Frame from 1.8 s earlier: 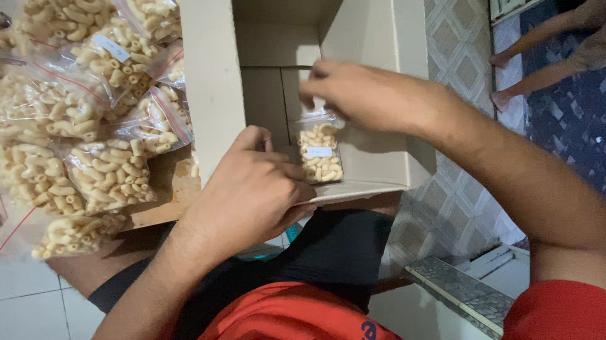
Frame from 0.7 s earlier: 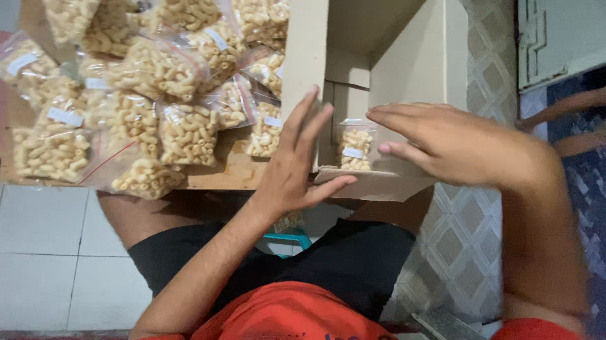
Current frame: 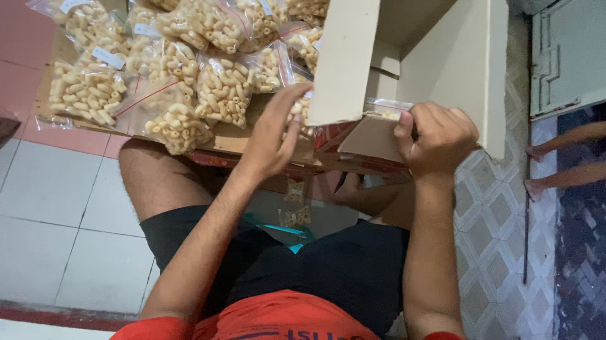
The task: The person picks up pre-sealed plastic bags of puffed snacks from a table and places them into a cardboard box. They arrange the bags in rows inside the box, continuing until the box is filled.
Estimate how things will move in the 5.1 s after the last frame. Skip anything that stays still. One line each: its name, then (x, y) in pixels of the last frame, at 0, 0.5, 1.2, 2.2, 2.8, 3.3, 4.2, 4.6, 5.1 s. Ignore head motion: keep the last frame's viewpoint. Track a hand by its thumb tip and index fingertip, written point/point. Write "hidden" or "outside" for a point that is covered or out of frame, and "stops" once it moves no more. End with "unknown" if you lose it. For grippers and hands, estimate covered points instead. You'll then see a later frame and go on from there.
open cardboard box: (412, 76) (405, 74) (417, 64) stops
small labeled zip bag of puffed snacks: (302, 111) (297, 127) (441, 144) (475, 37) (451, 43) (447, 63) (447, 65) (438, 82) (441, 86)
left hand: (297, 117)/(312, 82) (286, 148)/(301, 138) (393, 161)/(438, 145) (472, 44)/(453, 39) (444, 41)/(443, 18) (438, 35)/(438, 30) (444, 26)/(442, 33) (443, 56)/(449, 42) (439, 62)/(442, 54)
right hand: (400, 117)/(414, 127) (403, 112)/(414, 127) (547, 56)/(450, 64) (476, 52)/(474, 35) (453, 58)/(456, 36) (469, 53)/(476, 54) (472, 54)/(475, 43) (448, 57)/(450, 55) (444, 60)/(447, 55)

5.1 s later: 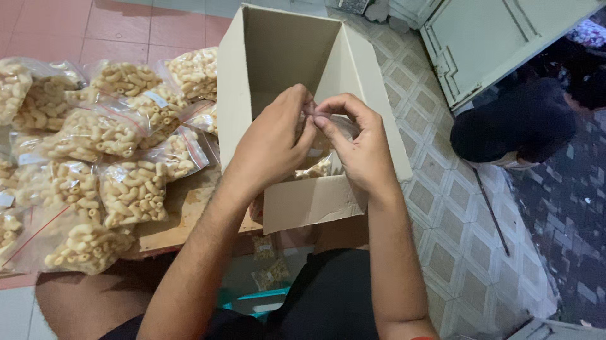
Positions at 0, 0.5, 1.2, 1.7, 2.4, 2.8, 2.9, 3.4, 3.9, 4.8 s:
small labeled zip bag of puffed snacks: (322, 137) (321, 137) (316, 135) (318, 127) (312, 119) (316, 121) (317, 121) (315, 108) (302, 131) (301, 133)
left hand: (310, 119)/(311, 111) (310, 121)/(311, 115) (306, 116)/(312, 109) (298, 102)/(302, 100) (285, 97)/(283, 97) (291, 99)/(289, 97) (295, 96)/(292, 97) (290, 92)/(281, 56) (291, 94)/(299, 74) (264, 133)/(261, 78)
right hand: (312, 117)/(312, 113) (315, 120)/(314, 117) (321, 116)/(321, 113) (334, 101)/(333, 101) (356, 95)/(352, 90) (341, 101)/(340, 109) (343, 97)/(337, 107) (330, 94)/(324, 71) (317, 126)/(304, 123) (327, 173)/(297, 146)

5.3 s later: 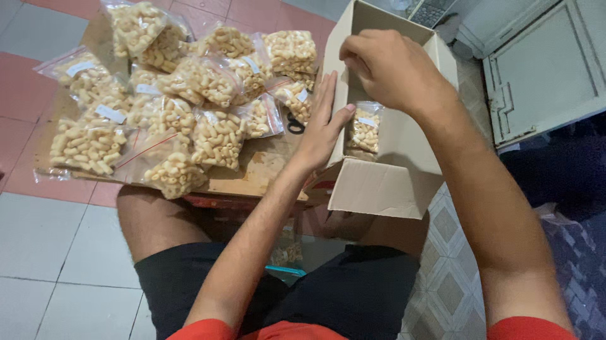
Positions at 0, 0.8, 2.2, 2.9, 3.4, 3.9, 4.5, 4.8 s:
red-striped zip bag of puffed snacks: (202, 82) (206, 78) (419, 66) (436, 80) (405, 80) (407, 85) stops
left hand: (350, 105)/(335, 72) (193, 115)/(198, 107) (433, 84)/(433, 72) (416, 94)/(414, 65) (395, 92)/(403, 83) (400, 105)/(410, 77) (392, 107)/(408, 83) (411, 101)/(410, 67)
right hand: (355, 60)/(348, 59) (255, 91)/(230, 102) (424, 122)/(429, 90) (423, 104)/(466, 93) (415, 98)/(443, 83) (408, 104)/(434, 82) (420, 101)/(432, 89) (414, 102)/(430, 89)

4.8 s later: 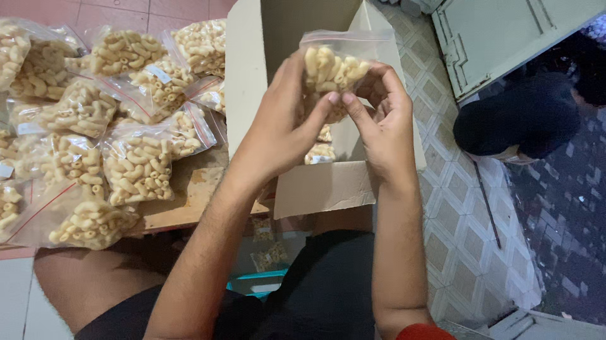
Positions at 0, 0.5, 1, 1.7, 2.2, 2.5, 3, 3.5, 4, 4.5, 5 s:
red-striped zip bag of puffed snacks: (336, 73) (358, 73) (342, 68) (342, 77) (342, 84) (350, 90) (338, 109) (343, 113) (345, 107) (346, 107) (342, 102)
left hand: (335, 95)/(325, 53) (342, 99)/(315, 42) (356, 118)/(345, 54) (330, 93)/(324, 52) (325, 82)/(315, 85) (327, 74)/(320, 61) (318, 82)/(320, 82) (331, 91)/(324, 96) (325, 88)/(327, 93) (323, 84)/(323, 91) (315, 82)/(317, 89)
right hand: (343, 93)/(358, 73) (342, 94)/(368, 74) (321, 118)/(347, 68) (352, 92)/(375, 56) (347, 96)/(367, 64) (354, 93)/(371, 69) (319, 96)/(328, 73) (339, 85)/(334, 90) (348, 83)/(352, 88) (361, 79)/(362, 80) (373, 73)/(372, 73)

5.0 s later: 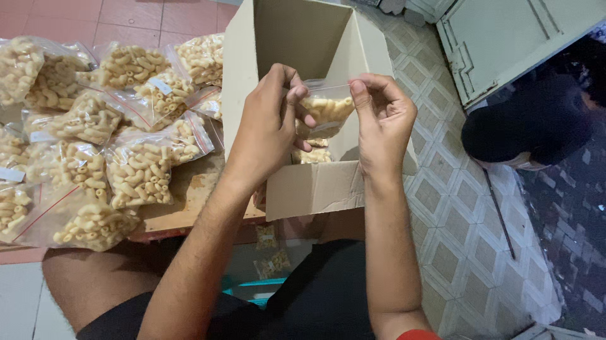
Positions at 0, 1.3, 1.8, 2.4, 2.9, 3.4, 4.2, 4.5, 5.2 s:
open cardboard box: (314, 102) (306, 96) (305, 98) (306, 100) (305, 101) (304, 102) (309, 105) (326, 97) (323, 98)
red-striped zip bag of puffed snacks: (326, 109) (307, 75) (298, 96) (296, 91) (303, 91) (303, 94) (305, 94) (307, 95) hidden
left hand: (298, 91)/(300, 97) (308, 176)/(307, 174) (306, 168)/(305, 173) (313, 173)/(307, 172) (314, 178)/(310, 170) (318, 180)/(311, 171) (327, 184)/(307, 137) (307, 166)/(286, 109) (275, 189)/(250, 167)
right hand: (354, 81)/(355, 81) (308, 70)/(325, 51) (302, 103)/(298, 89) (306, 113)/(301, 109) (307, 121)/(300, 110) (310, 127)/(310, 109) (317, 110)/(308, 111) (307, 110)/(303, 106) (328, 75)/(329, 40)

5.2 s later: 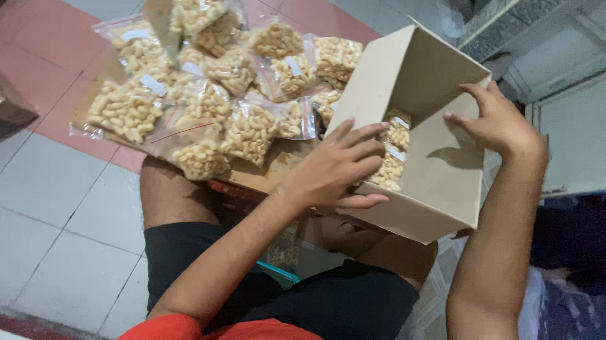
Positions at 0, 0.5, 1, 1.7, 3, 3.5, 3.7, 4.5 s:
open cardboard box: (417, 132) (416, 137) (403, 144) (401, 149) (409, 152) stops
roomy red-striped zip bag of puffed snacks: (194, 151) (194, 151) (194, 151) (196, 144) (449, 145) (453, 132) (459, 121) (449, 122)
left hand: (387, 200)/(370, 171) (375, 214)/(368, 181) (289, 181)/(297, 167) (173, 129)/(174, 131) (459, 145)/(463, 120) (440, 169)/(450, 127) (447, 164)/(442, 127) (442, 142)/(439, 131)
right hand: (447, 118)/(460, 87) (432, 124)/(443, 95) (358, 157)/(344, 130) (377, 145)/(357, 122) (436, 161)/(464, 127) (450, 152)/(481, 135) (443, 157)/(482, 126) (459, 150)/(465, 126)

